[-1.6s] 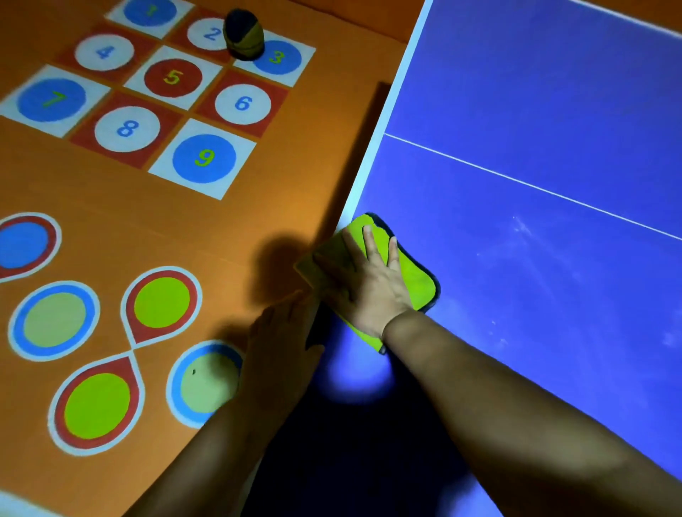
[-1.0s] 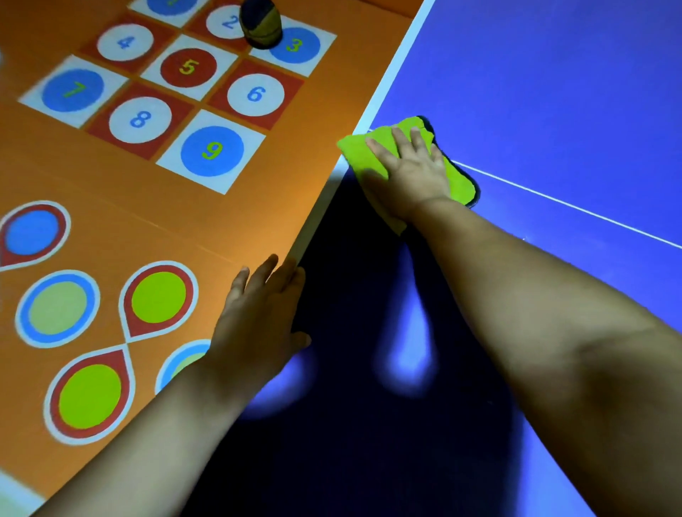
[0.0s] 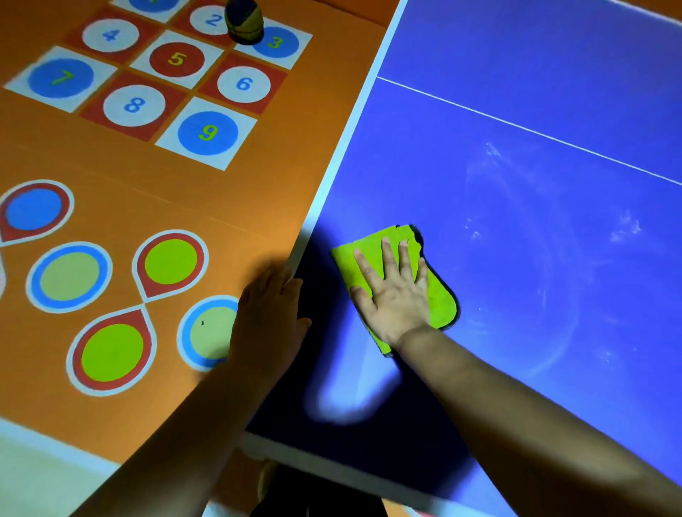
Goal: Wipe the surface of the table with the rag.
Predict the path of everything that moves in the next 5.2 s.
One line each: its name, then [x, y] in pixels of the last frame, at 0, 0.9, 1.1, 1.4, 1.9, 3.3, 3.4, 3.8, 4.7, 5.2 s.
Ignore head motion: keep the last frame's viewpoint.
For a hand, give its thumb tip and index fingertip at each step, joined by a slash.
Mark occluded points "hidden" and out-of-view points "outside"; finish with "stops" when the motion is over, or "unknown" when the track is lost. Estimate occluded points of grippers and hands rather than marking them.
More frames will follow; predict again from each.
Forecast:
yellow-green rag with black trim: [394, 287] [426, 361] [446, 288] [468, 185] [495, 133] [482, 474] [493, 498] [551, 433] [541, 168] [579, 174]
left hand: [302, 333]/[293, 290] [350, 381]/[350, 319] [388, 334]/[373, 271] [447, 247]/[425, 187] [453, 231]/[445, 174] [417, 436]/[406, 390] [416, 444]/[415, 393] [431, 445]/[435, 380] [528, 261]/[526, 202] [530, 262]/[527, 205]
right hand: [356, 284]/[358, 249] [394, 381]/[380, 333] [420, 297]/[408, 265] [442, 194]/[436, 167] [474, 136]/[474, 112] [442, 493]/[431, 440] outside/[445, 462] [511, 438]/[510, 380] [514, 171]/[517, 143] [559, 169]/[563, 146]

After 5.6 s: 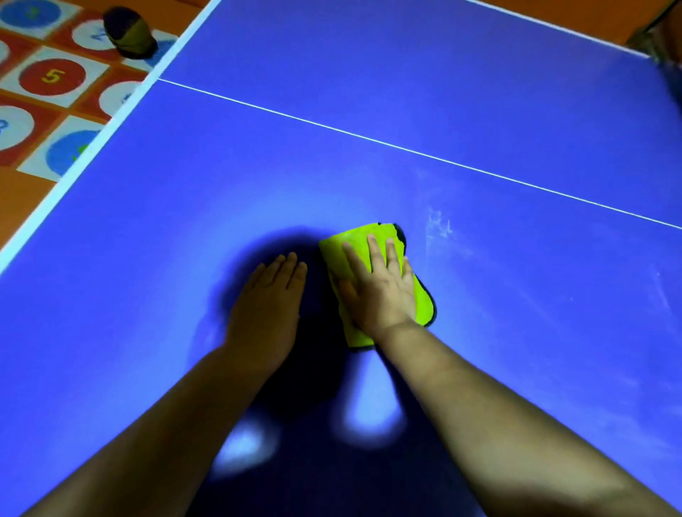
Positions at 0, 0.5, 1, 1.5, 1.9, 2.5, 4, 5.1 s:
yellow-green rag with black trim: [376, 284] [322, 515] outside [398, 423] [407, 248] [447, 178] outside [483, 236]
left hand: [290, 309]/[293, 273] [215, 506]/[236, 447] outside [309, 496]/[305, 401] [391, 314]/[369, 246] [388, 284]/[380, 234] outside [489, 332]/[467, 268]
right hand: [341, 278]/[346, 246] outside/[278, 467] outside [362, 417]/[361, 364] [379, 246]/[378, 213] [428, 179]/[428, 153] outside [461, 244]/[453, 209]

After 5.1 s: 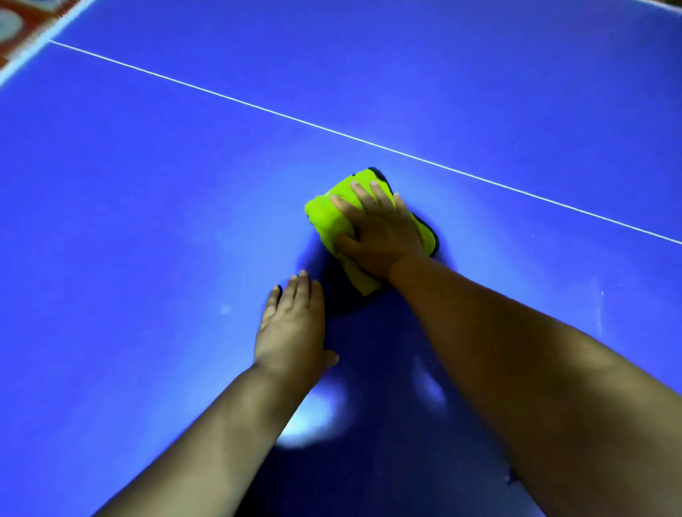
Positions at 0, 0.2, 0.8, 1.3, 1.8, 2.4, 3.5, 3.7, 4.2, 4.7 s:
yellow-green rag with black trim: [370, 227] [383, 188] [431, 246] [384, 510] outside outside [458, 428] [468, 315] [507, 202] [549, 319]
left hand: [335, 339]/[315, 263] [334, 313]/[323, 259] [338, 332]/[322, 271] outside/[288, 442] outside outside [409, 511]/[389, 413] [439, 426]/[415, 334] [432, 393]/[427, 309] [446, 407]/[435, 315]
right hand: [339, 234]/[337, 193] [355, 193]/[353, 158] [400, 253]/[400, 222] outside/[347, 459] outside outside [418, 449]/[413, 397] [434, 328]/[431, 289] [486, 208]/[486, 177] [522, 337]/[507, 289]

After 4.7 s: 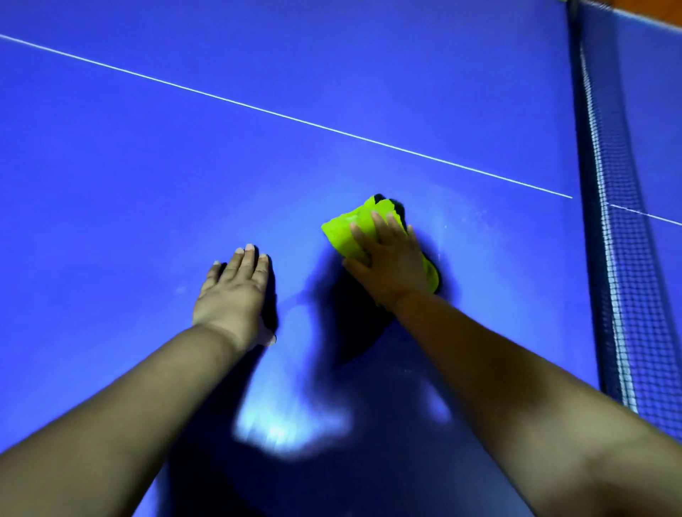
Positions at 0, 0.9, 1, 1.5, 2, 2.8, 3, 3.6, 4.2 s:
yellow-green rag with black trim: [380, 247] outside outside outside [415, 306] [483, 201] [486, 238] [463, 458] outside
left hand: [276, 328]/[263, 244] outside outside outside [382, 362]/[348, 285] [376, 303]/[357, 262] [375, 316]/[357, 265] [391, 424]/[362, 371] outside/[377, 514]
right hand: [347, 260]/[352, 226] outside outside outside [383, 302]/[397, 259] [462, 202]/[470, 171] [457, 240]/[463, 209] [422, 469]/[431, 408] outside

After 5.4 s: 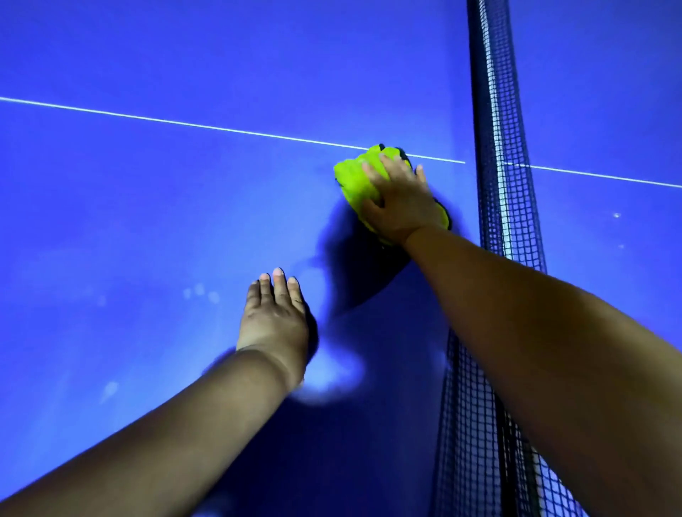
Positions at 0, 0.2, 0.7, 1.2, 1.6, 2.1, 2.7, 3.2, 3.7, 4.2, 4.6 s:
yellow-green rag with black trim: [390, 194] [420, 177] [451, 324] outside outside outside [467, 426] [456, 223] [436, 185] [419, 319] outside
left hand: [287, 356]/[289, 272] [293, 364]/[291, 270] [297, 381]/[288, 278] [265, 480]/[290, 414] outside outside/[342, 494] [338, 329]/[329, 243] [337, 305]/[334, 228] [334, 303]/[329, 223] [333, 317]/[327, 258] [300, 503]/[320, 429]
right hand: [362, 200]/[365, 169] [395, 175]/[414, 147] [423, 317]/[456, 290] outside outside outside [431, 384]/[477, 379] [429, 204]/[470, 188] [412, 190]/[412, 155] [392, 332]/[385, 284] outside/[378, 465]

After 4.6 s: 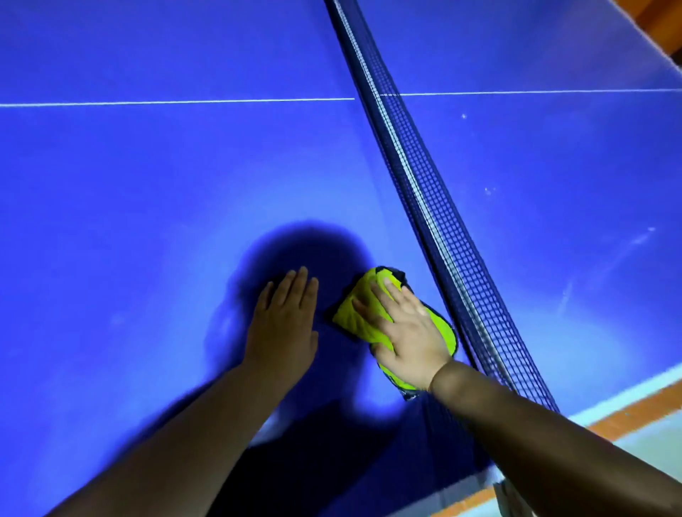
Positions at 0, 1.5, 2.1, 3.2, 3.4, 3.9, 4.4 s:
yellow-green rag with black trim: [394, 327] [323, 196] [268, 124] [252, 511] [208, 474] [209, 236] [197, 125]
left hand: [307, 350]/[306, 289] [194, 265]/[165, 190] [190, 258]/[162, 185] [54, 458]/[46, 385] [8, 444]/outside [38, 264]/outside [58, 241]/[11, 153]
right hand: [374, 345]/[355, 302] [297, 178]/[337, 166] [245, 134]/[245, 104] [205, 512]/[255, 446] [176, 439]/[248, 419] [178, 214]/[232, 203] [168, 117]/[201, 94]

